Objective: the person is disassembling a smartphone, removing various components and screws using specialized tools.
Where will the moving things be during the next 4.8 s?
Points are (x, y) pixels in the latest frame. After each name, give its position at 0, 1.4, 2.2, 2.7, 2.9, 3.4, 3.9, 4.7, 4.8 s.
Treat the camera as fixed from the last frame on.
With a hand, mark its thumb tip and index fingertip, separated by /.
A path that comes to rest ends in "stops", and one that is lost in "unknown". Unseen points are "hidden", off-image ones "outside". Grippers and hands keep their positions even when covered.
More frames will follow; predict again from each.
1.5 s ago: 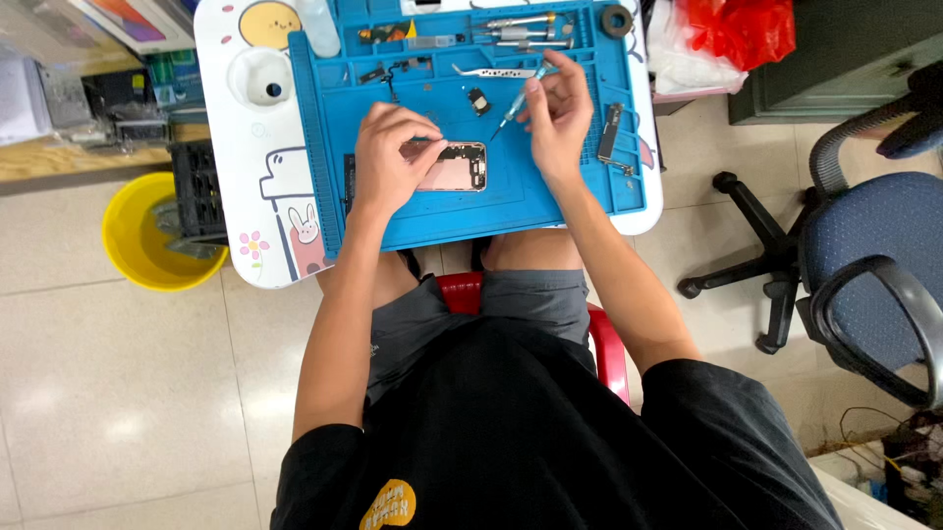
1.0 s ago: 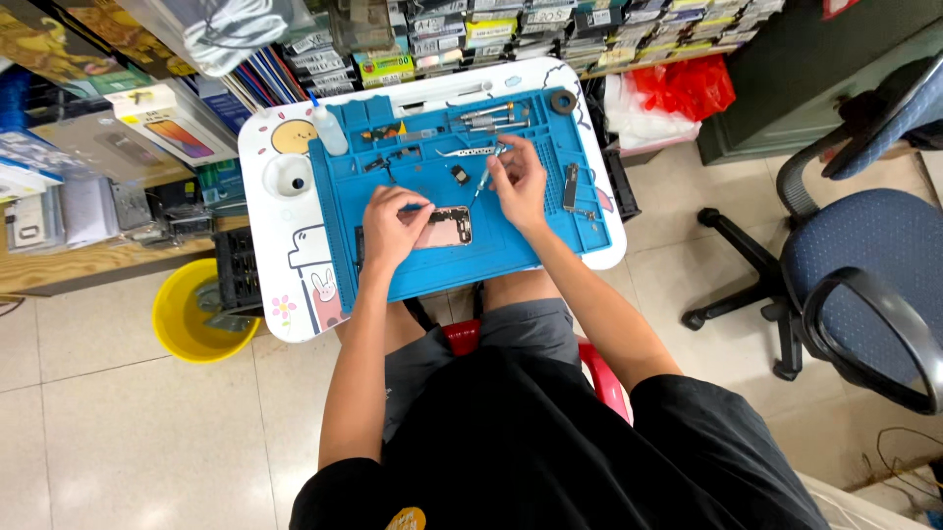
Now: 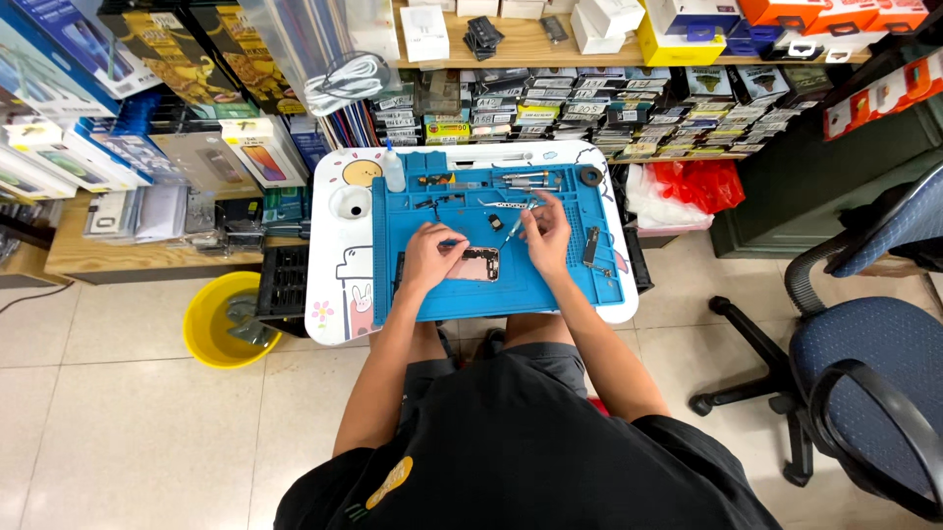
light blue precision screwdriver: (522, 219) (537, 207) (544, 212) (542, 207) (543, 206) (543, 208) (542, 209) stops
left hand: (466, 239)/(465, 238) (474, 237)/(473, 233) (482, 232)/(475, 230) (482, 233)/(477, 233) (482, 230)/(478, 231) (481, 227)/(479, 228) (481, 230)/(475, 231) (469, 218)/(467, 217) (461, 215)/(461, 213)
right hand: (526, 209)/(535, 192) (539, 202)/(552, 183) (548, 210)/(573, 193) (543, 206)/(561, 192) (546, 204)/(563, 190) (547, 206)/(565, 190) (546, 207)/(563, 191) stops

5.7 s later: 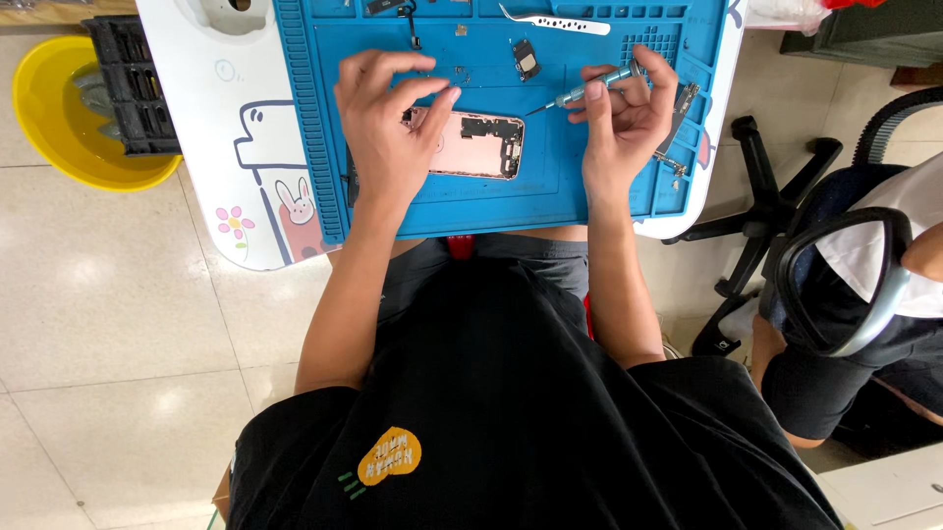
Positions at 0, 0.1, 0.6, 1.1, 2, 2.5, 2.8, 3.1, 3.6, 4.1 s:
light blue precision screwdriver: (585, 91) (583, 89) (588, 89) (593, 86) (590, 84) (692, 185) (693, 232) (696, 246) (700, 276) (697, 278)
left hand: (458, 85)/(446, 86) (457, 81)/(442, 89) (449, 80)/(444, 79) (423, 102)/(417, 106) (474, 118)/(474, 116) (569, 218)/(560, 215) (588, 236)/(583, 231) (595, 247)/(600, 243) (587, 270)/(590, 266) (590, 279)/(592, 273)
right hand: (597, 85)/(637, 53) (594, 84)/(635, 52) (597, 82)/(634, 53) (608, 80)/(658, 44) (600, 81)/(649, 37) (729, 187)/(726, 161) (740, 242)/(721, 220) (744, 259)/(722, 237) (743, 292)/(728, 276) (741, 291)/(724, 275)

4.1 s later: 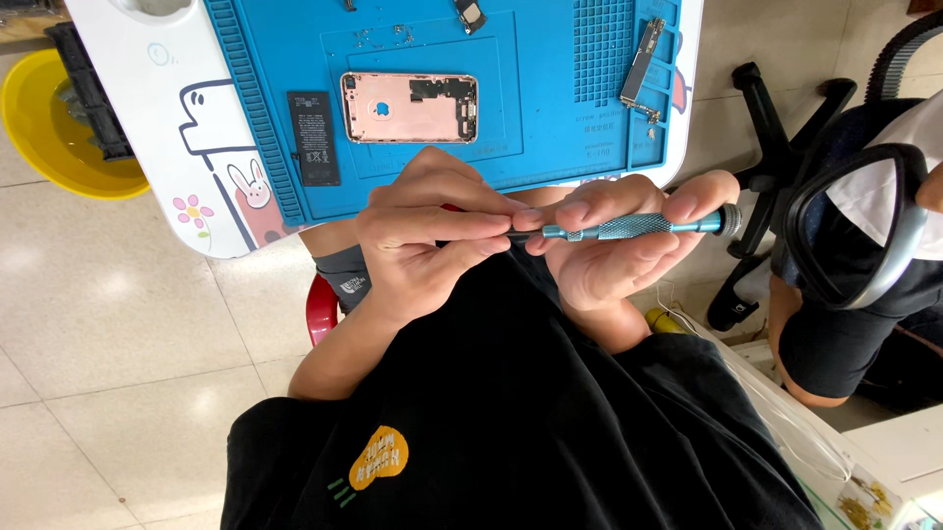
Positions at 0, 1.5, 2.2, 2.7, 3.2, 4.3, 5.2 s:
light blue precision screwdriver: (628, 227) (629, 229) (623, 226) (620, 220) (618, 217) (536, 152) (559, 91)
left hand: (509, 235)/(507, 229) (516, 244)/(506, 221) (504, 231)/(503, 229) (511, 229)/(504, 220) (510, 224)/(502, 217) (465, 172)/(464, 164) (315, 34)/(320, 38)
right hand: (671, 235)/(657, 220) (671, 237)/(660, 220) (664, 234)/(651, 216) (661, 229)/(650, 208) (665, 223)/(645, 209) (555, 154)/(562, 137) (574, 85)/(571, 74)

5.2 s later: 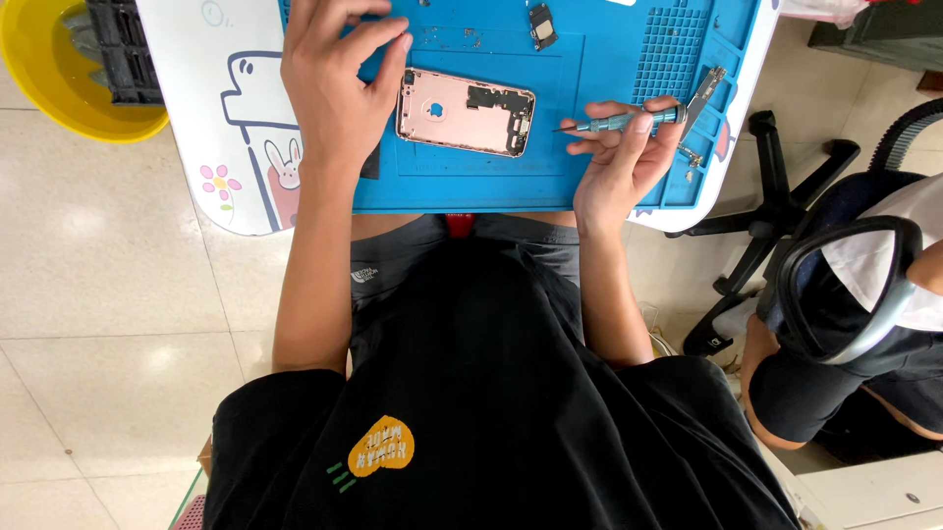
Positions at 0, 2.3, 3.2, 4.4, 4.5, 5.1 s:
light blue precision screwdriver: (628, 121) (541, 23) (665, 253) (648, 324) (647, 324) (649, 317)
right hand: (646, 118)/(642, 106) (589, 23)/(557, 21) (680, 263)/(667, 252) (642, 332)/(639, 322) (641, 335)/(639, 325) (645, 322)/(636, 312)

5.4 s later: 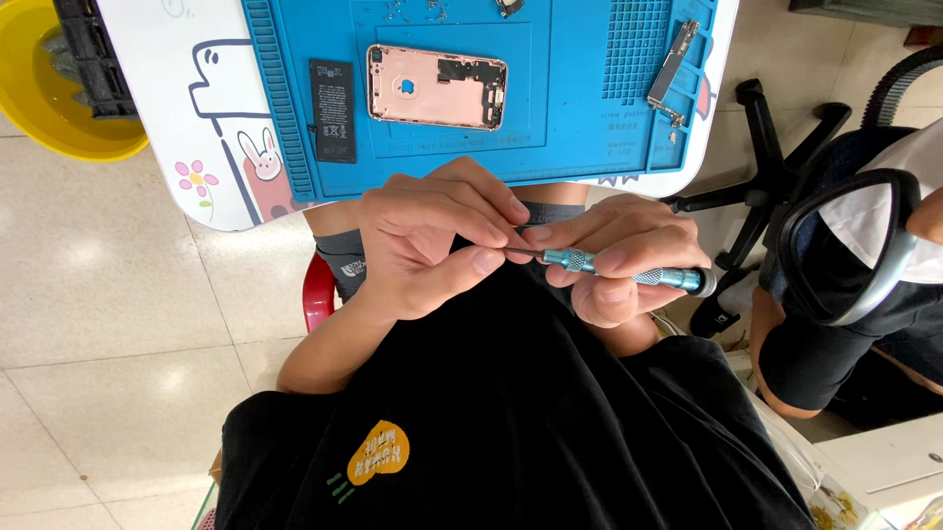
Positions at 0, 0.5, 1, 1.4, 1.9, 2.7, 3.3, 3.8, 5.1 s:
light blue precision screwdriver: (613, 268) (609, 268) (587, 265) (581, 253) (582, 263) (602, 157) (560, 120) (522, 92) (555, 86)
rose gold phone housing: (436, 87) (436, 87) (436, 87) (436, 87) (436, 87) (436, 87) (444, 123) (455, 118) (463, 129)
left hand: (501, 252)/(504, 247) (499, 253)/(502, 247) (502, 248)/(495, 247) (507, 237)/(501, 241) (515, 259)/(502, 258) (484, 146)/(476, 70) (471, 121)/(445, 80) (434, 77)/(429, 62) (439, 76)/(443, 59)
right hand: (613, 267)/(602, 259) (608, 273)/(600, 264) (555, 281)/(580, 259) (555, 253)/(576, 236) (550, 267)/(571, 248) (586, 150)/(592, 147) (545, 115)/(552, 107) (498, 91)/(506, 77) (548, 93)/(558, 74)

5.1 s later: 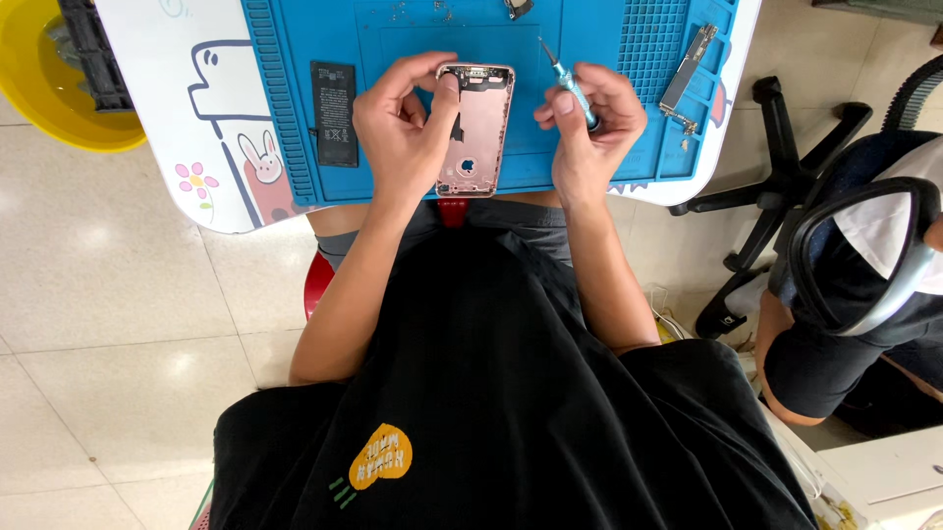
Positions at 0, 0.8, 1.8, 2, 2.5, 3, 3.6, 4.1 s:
light blue precision screwdriver: (570, 88) (579, 93) (530, 111) (529, 113) (525, 115) stops
rose gold phone housing: (473, 131) (465, 135) (447, 130) (447, 133) (446, 131) (443, 131) (439, 131) (435, 133)
left hand: (450, 76)/(455, 59) (452, 85)/(457, 73) stops
right hand: (564, 95)/(574, 76) (568, 98)/(567, 83) (509, 102)/(504, 96) (511, 106)/(506, 98) (502, 101)/(498, 97) stops

